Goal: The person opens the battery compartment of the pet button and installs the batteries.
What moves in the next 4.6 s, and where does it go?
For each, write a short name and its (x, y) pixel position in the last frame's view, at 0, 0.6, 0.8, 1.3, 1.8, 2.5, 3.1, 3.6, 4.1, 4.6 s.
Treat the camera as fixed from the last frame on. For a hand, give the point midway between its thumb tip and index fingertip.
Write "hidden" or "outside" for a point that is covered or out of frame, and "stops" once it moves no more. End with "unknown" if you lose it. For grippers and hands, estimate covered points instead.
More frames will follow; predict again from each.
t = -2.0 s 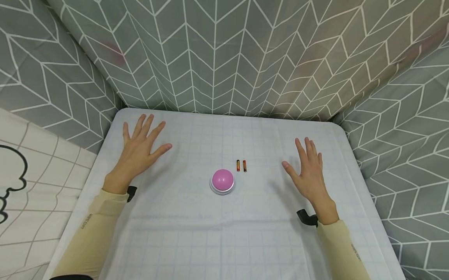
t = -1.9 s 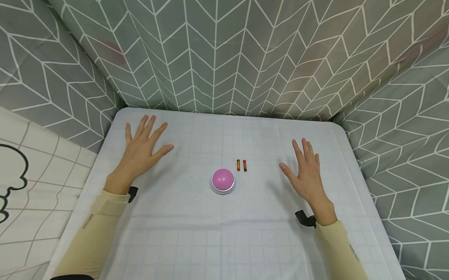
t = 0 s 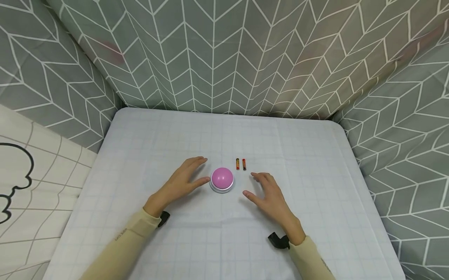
left hand: (206, 171) (213, 177) (214, 178) (217, 182) (217, 181) (220, 181) stops
right hand: (247, 185) (238, 186) (236, 186) (233, 187) (230, 187) (228, 184) (228, 185) (233, 181) stops

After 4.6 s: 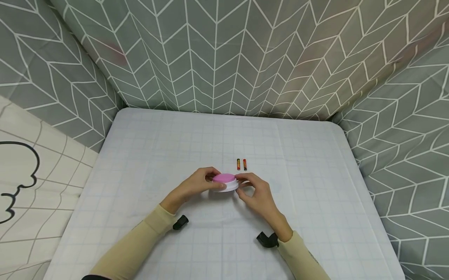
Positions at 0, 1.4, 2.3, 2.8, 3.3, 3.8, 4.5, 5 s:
right hand: (235, 184) (235, 184) (229, 185) (227, 192) stops

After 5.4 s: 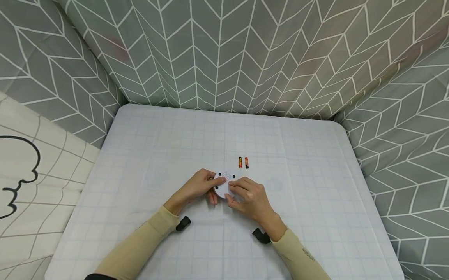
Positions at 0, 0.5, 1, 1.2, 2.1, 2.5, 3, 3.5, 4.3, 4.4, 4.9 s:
white battery compartment cover: (226, 189) (226, 189) (226, 188) (226, 187) (226, 190) (234, 187) (247, 184) (253, 183) stops
right hand: (227, 193) (227, 193) (225, 193) (225, 192) (225, 196) (232, 192) (246, 188) (252, 187) (252, 188) (253, 187) (255, 168)

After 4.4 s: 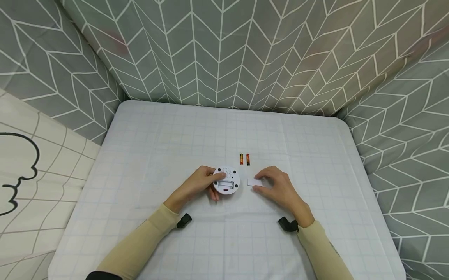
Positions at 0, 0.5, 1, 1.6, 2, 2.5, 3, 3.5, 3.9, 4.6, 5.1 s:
orange and black battery: (248, 159) (248, 159) (248, 159) (249, 160) (250, 160) (255, 166) (245, 182) (236, 187) (235, 187) (231, 187) (229, 185)
right hand: (255, 185) (257, 165) (251, 162) (252, 161) (251, 162) (256, 168) (244, 184) (235, 190) (234, 189) (231, 191) (237, 188)

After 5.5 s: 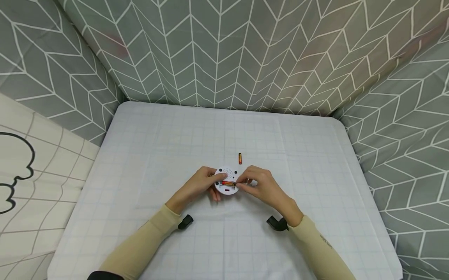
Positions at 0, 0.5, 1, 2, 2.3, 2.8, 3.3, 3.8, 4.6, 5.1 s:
right hand: (236, 187) (236, 187) (235, 187) (237, 185) (238, 186) (237, 185) (239, 183) (246, 171) (242, 158) (241, 158)

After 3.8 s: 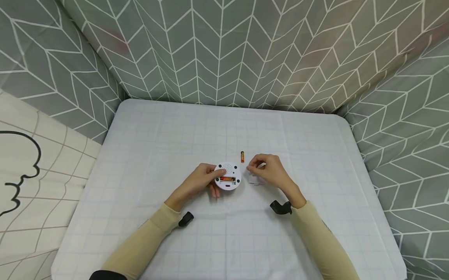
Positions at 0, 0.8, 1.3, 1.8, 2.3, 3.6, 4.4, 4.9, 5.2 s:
orange and black battery: (243, 157) (243, 157) (245, 155) (247, 158) (248, 166) (233, 184) stops
right hand: (248, 170) (244, 156) (243, 156) (245, 159) (246, 167) (227, 188) (233, 182) stops

